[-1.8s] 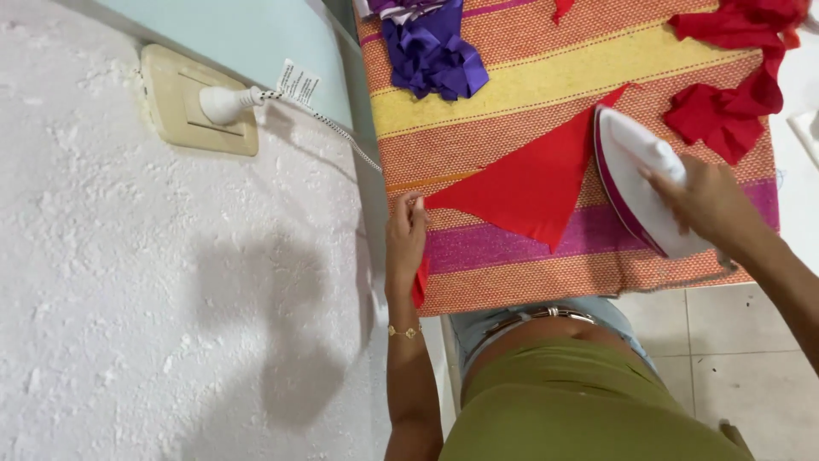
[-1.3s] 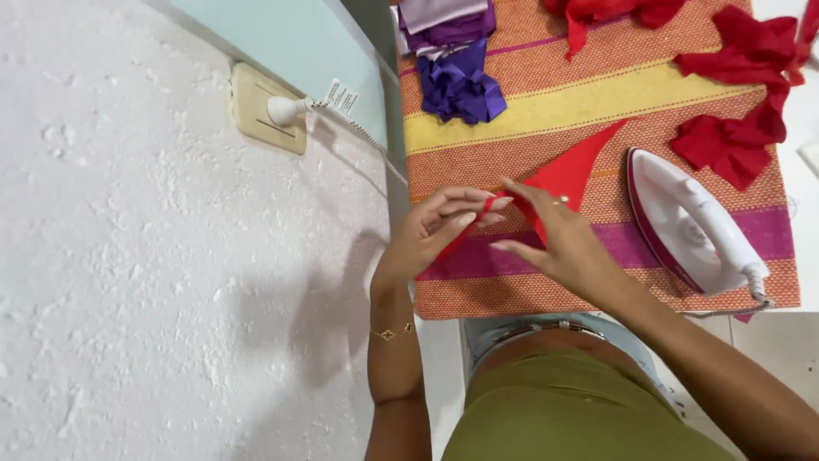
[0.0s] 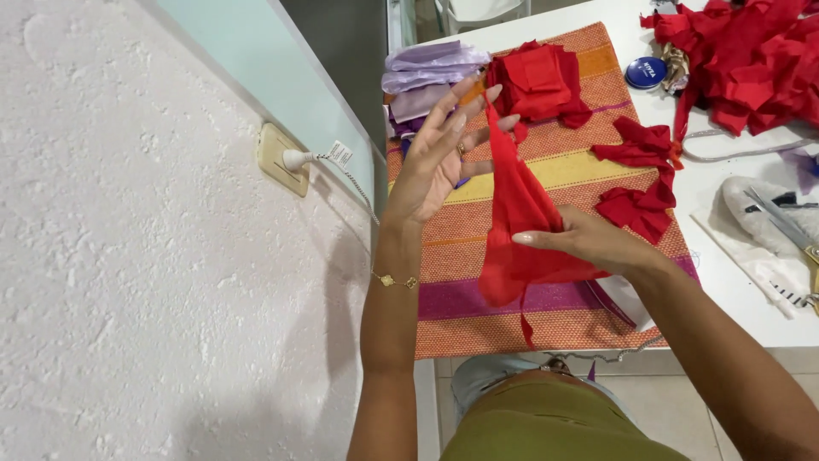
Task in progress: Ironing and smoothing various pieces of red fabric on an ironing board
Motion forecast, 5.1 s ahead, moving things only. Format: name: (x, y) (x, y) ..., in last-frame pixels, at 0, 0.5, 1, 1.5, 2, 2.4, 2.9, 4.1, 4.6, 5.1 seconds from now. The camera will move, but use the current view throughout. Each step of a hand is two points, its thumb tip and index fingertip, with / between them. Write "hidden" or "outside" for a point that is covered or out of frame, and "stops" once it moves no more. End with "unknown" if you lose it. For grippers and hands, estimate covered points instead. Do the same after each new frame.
triangular red fabric piece: (522, 224) (527, 196) (496, 252) (473, 240) (479, 235) (485, 213) (485, 213) (470, 182) (465, 204) (457, 221)
left hand: (465, 125)/(476, 79) (532, 209)/(541, 127) (517, 203)/(540, 144) (476, 174)/(493, 115) (431, 181)/(457, 203) (481, 170)/(492, 168) (498, 151)/(513, 152) (430, 136)/(454, 139) (411, 142)/(433, 160) (433, 160)/(461, 166)
right hand: (518, 235)/(518, 246) (516, 193)/(513, 178) (500, 211)/(499, 198) (488, 213)/(463, 212) (472, 219)/(460, 205) (500, 209)/(524, 167) (489, 197)/(504, 173) (511, 207)/(514, 190) (529, 238)/(534, 241) (477, 262)/(463, 238)

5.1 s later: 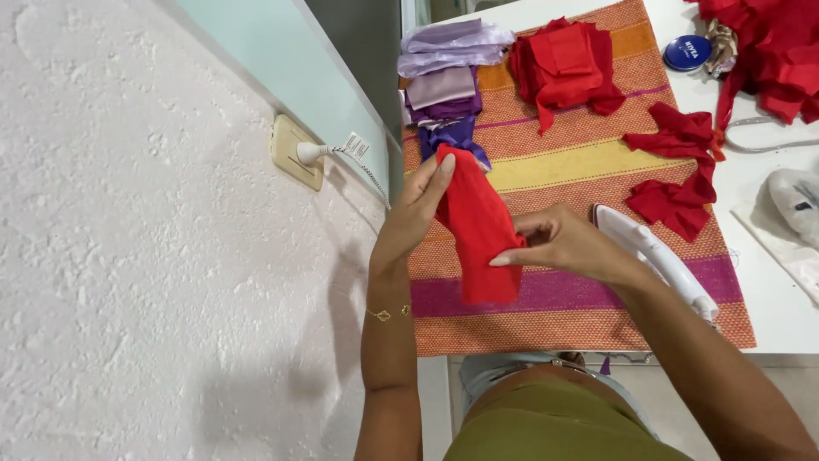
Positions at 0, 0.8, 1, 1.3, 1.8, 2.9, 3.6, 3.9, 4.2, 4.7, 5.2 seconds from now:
white and magenta iron: (657, 260) (657, 260) (657, 260) (657, 260) (657, 260) (657, 260) (657, 260) (657, 260) (657, 260) (657, 260) (689, 272)
triangular red fabric piece: (480, 224) (509, 213) (542, 221) (576, 191) (595, 1) (561, 66) stops
long red fabric strip: (678, 175) (678, 175) (678, 175) (678, 175) (678, 175) (715, 104) outside (615, 182) (532, 214) (508, 212) (518, 207)
left hand: (455, 161)/(485, 165) (505, 207)/(508, 207) (541, 220)/(545, 218) (566, 236)/(555, 219) (536, 242)/(535, 233) (683, 144)/(680, 112) (614, 48)/(646, 64) (412, 211)/(426, 237) (431, 254)/(434, 270) (483, 235)/(472, 230) (556, 206)/(549, 210)
right hand: (500, 268)/(485, 241) (554, 242)/(558, 215) (555, 230)/(540, 209) (604, 179)/(594, 164) outside (696, 107)/(701, 101) outside (778, 120)/(752, 110) (655, 167)/(651, 160) (655, 236)/(662, 238) (684, 266)/(711, 288)

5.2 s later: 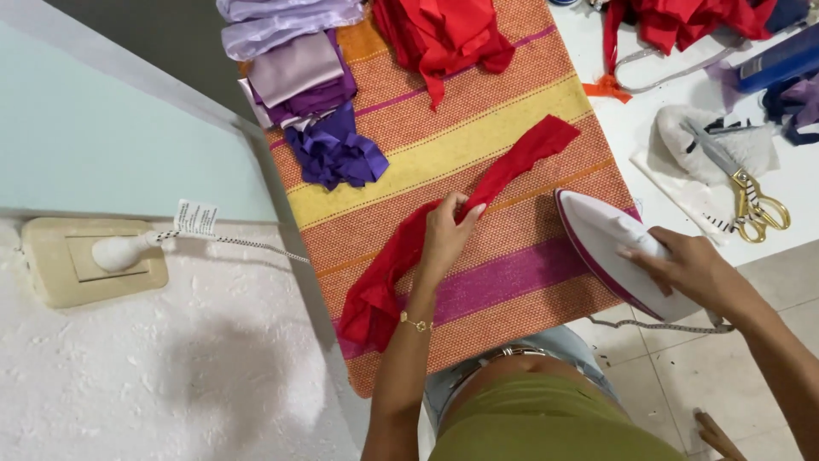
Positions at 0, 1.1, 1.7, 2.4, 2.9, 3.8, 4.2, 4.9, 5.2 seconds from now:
white and magenta iron: (623, 252) (545, 143) (494, 200) (513, 151) (549, 143) (493, 205) (532, 161) (523, 277) (523, 277)
long red fabric strip: (442, 220) (439, 220) (433, 222) (431, 218) (431, 218) (431, 218) (431, 218) (483, 208) (491, 190)
left hand: (481, 206)/(475, 211) (448, 223)/(441, 232) (444, 222)/(440, 230) (480, 217)/(481, 184) (503, 217)/(480, 183) (453, 225)/(421, 204) (426, 222)/(400, 202) (530, 176)/(525, 162) (519, 176)/(520, 157)
right hand: (622, 254)/(649, 270) (538, 135)/(556, 147) (486, 195)/(506, 199) (505, 150)/(526, 160) (540, 126)/(563, 147) (490, 200)/(511, 198) (526, 157)/(545, 166) (531, 176)/(518, 139) (566, 126)/(567, 127)

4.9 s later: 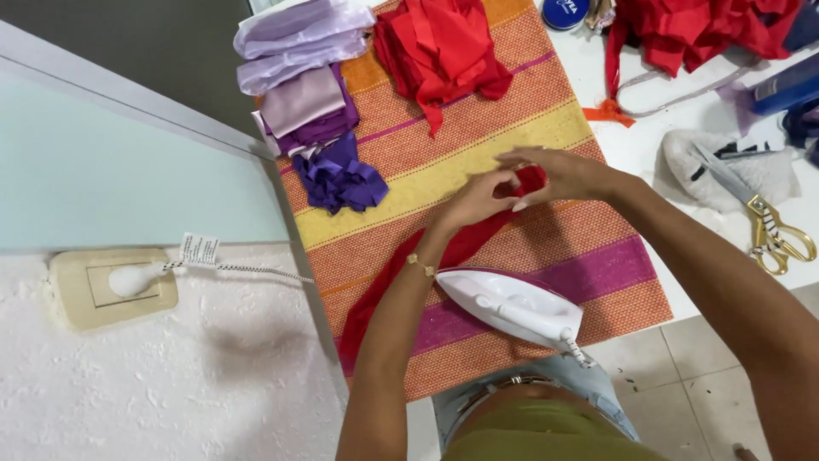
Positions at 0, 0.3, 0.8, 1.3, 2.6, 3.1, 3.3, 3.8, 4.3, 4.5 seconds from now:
white and magenta iron: (512, 305) (512, 305) (512, 305) (512, 305) (512, 305) (512, 305) (512, 305) (563, 266) (527, 207) (481, 237)
long red fabric strip: (471, 238) (473, 224) (467, 231) (444, 291) (461, 223) (469, 234) (460, 241) (454, 246) (436, 257) (413, 274)
left hand: (521, 206)/(518, 191) (499, 212)/(505, 190) (338, 304)/(356, 299) (215, 435)/(196, 405) (376, 244)/(386, 242) (380, 266)/(378, 257) (388, 276)/(376, 263) (365, 273)/(369, 277) (374, 283)/(370, 280) (379, 279)/(373, 278)
right hand: (517, 209)/(506, 171) (552, 160)/(553, 160) (622, 143)/(622, 140) (657, 134)/(673, 137) (678, 129)/(681, 120) (650, 168)/(652, 156) (566, 243)/(564, 230) (569, 277)/(564, 243) (531, 231)/(528, 210) (483, 264)/(492, 238)

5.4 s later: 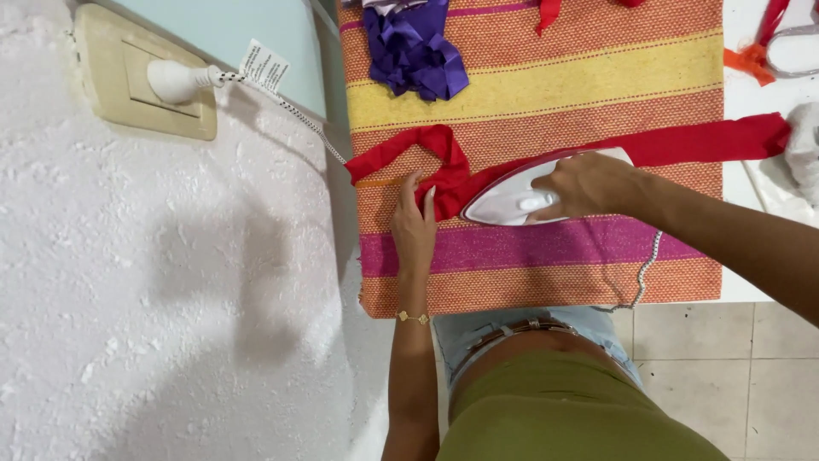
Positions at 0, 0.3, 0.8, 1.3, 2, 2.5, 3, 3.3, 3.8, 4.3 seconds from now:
white and magenta iron: (540, 191) (521, 186) (515, 183) (544, 252) (544, 252) (544, 252) (544, 252) (544, 252) (539, 251) (583, 171)
long red fabric strip: (476, 183) (438, 197) (444, 199) (467, 191) (506, 166) (612, 146) (583, 164) (565, 172) (567, 170) (509, 183)
left hand: (433, 189)/(420, 169) (422, 196)/(409, 178) (420, 193)/(409, 180) (439, 200)/(429, 193) (444, 232)/(449, 226) (476, 191)/(452, 178) (434, 189)/(424, 187) (424, 200)/(409, 193) (407, 190)/(400, 193) (389, 190)/(391, 194)
right hand: (530, 211)/(540, 191) (513, 215)/(526, 192) (500, 215)/(516, 190) (490, 198)/(496, 180) (553, 39)/(546, 45) (775, 90)/(783, 103) (730, 134)/(753, 120) (696, 145)/(723, 123) (543, 287)/(542, 259) (579, 186)/(589, 174)

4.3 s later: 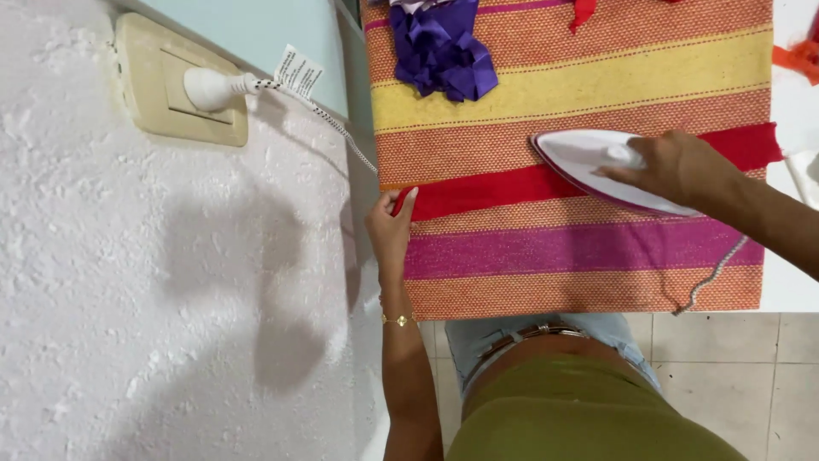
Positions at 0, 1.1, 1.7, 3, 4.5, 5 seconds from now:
white and magenta iron: (614, 170) (507, 199) (498, 185) (614, 159) (694, 240) (612, 259)
long red fabric strip: (537, 183) (587, 168) (597, 169) (569, 180) (605, 175) (643, 171)
left hand: (414, 189)/(415, 194) (408, 186)/(407, 193) (406, 186)/(404, 193) (533, 194)/(514, 155) (446, 184)/(428, 159) (490, 194)/(474, 213)
right hand: (611, 187)/(621, 174) (485, 218)/(510, 202) (477, 203)/(506, 191) (597, 159)/(626, 178) (684, 237)/(692, 246) (549, 238)/(544, 225)

